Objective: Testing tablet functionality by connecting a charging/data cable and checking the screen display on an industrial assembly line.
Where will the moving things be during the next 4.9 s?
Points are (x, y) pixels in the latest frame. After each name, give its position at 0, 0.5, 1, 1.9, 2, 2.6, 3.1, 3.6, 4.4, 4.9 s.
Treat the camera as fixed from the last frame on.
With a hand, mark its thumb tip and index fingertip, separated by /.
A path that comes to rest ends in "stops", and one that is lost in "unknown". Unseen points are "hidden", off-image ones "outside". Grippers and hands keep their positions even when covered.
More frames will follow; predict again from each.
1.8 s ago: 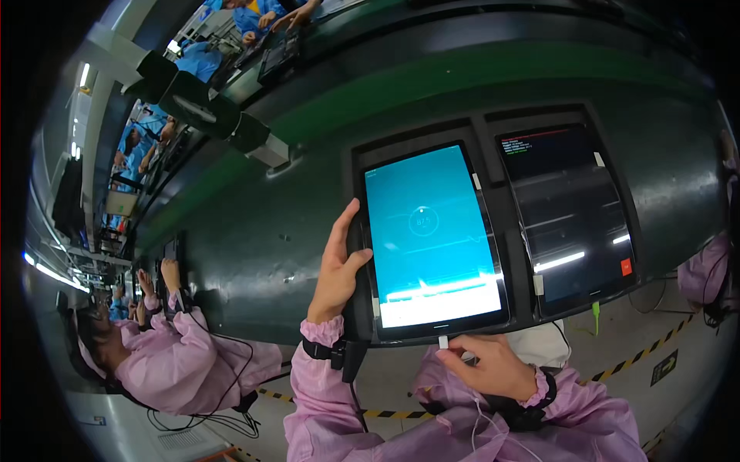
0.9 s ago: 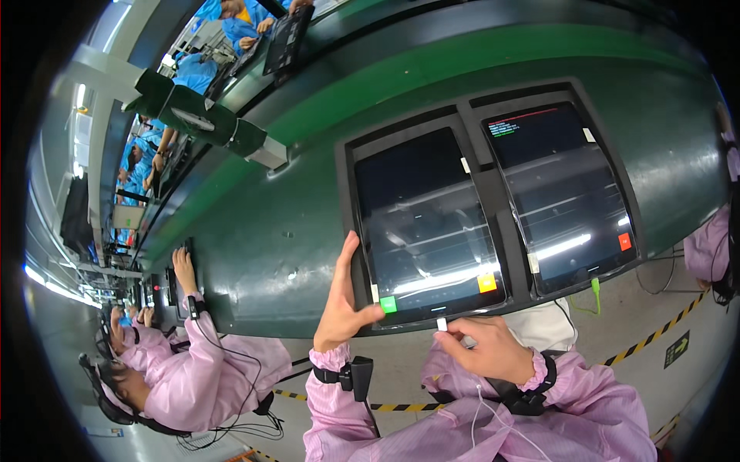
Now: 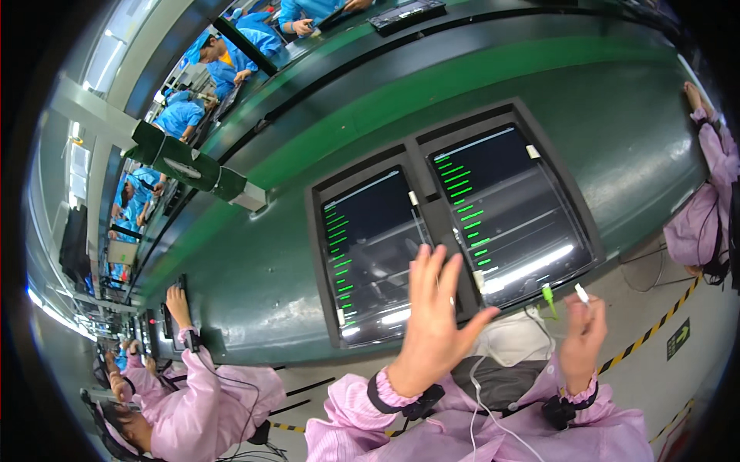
white charging cable: (582, 295) (594, 317) (613, 234) (418, 292) (501, 242) (500, 124) (418, 155) (419, 151) (414, 155) (414, 155)
green cable: (548, 295) (584, 304) (602, 237) (408, 285) (485, 242) (488, 125) (420, 161) (419, 155) (456, 222) (465, 212)
left hand: (486, 312)/(455, 258) (538, 317)/(503, 251) (299, 322)/(300, 314) (284, 259)/(282, 250) (412, 176)/(415, 179) (468, 150)/(459, 153) (405, 152)/(408, 160) (412, 158)/(415, 166) (413, 163)/(414, 167) (411, 149)/(421, 136)
right hand: (580, 303)/(576, 311) (573, 327)/(586, 342) (609, 239)/(620, 260) (423, 297)/(430, 307) (489, 253)/(492, 264) (494, 136)/(501, 149) (420, 168)/(437, 174) (421, 166)/(434, 169) (421, 170)/(430, 171) (417, 168)/(426, 168)

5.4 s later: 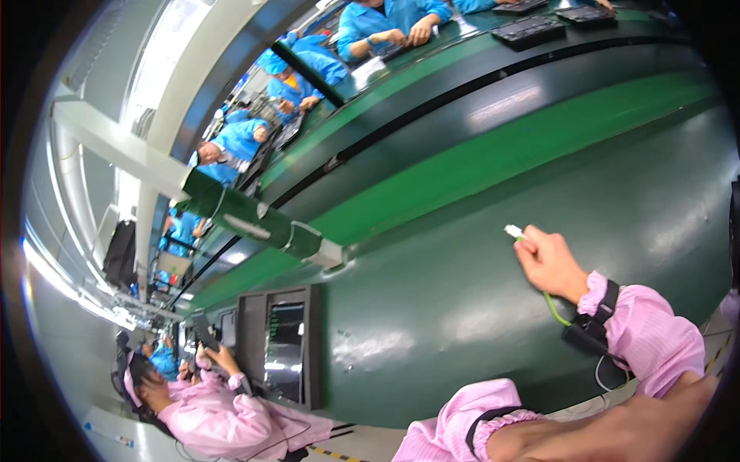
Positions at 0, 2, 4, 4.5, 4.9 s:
green cable: (519, 239) (520, 242) (551, 311) (518, 242) (519, 242)

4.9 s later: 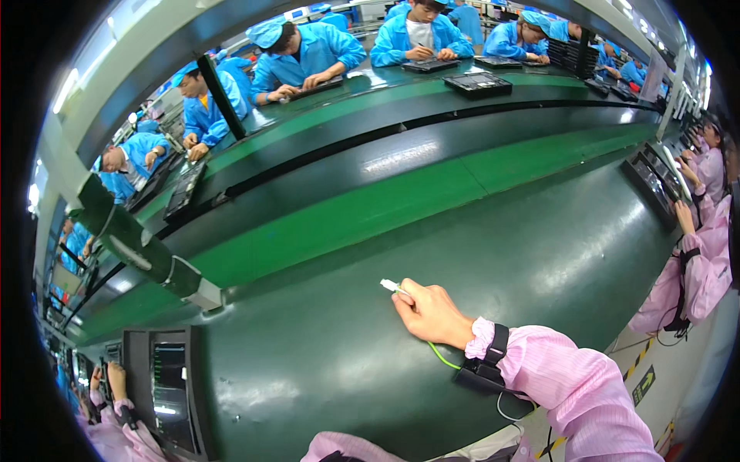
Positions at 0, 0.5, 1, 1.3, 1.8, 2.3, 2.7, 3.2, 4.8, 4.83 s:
green cable: (399, 291) (396, 287) (441, 351) stops

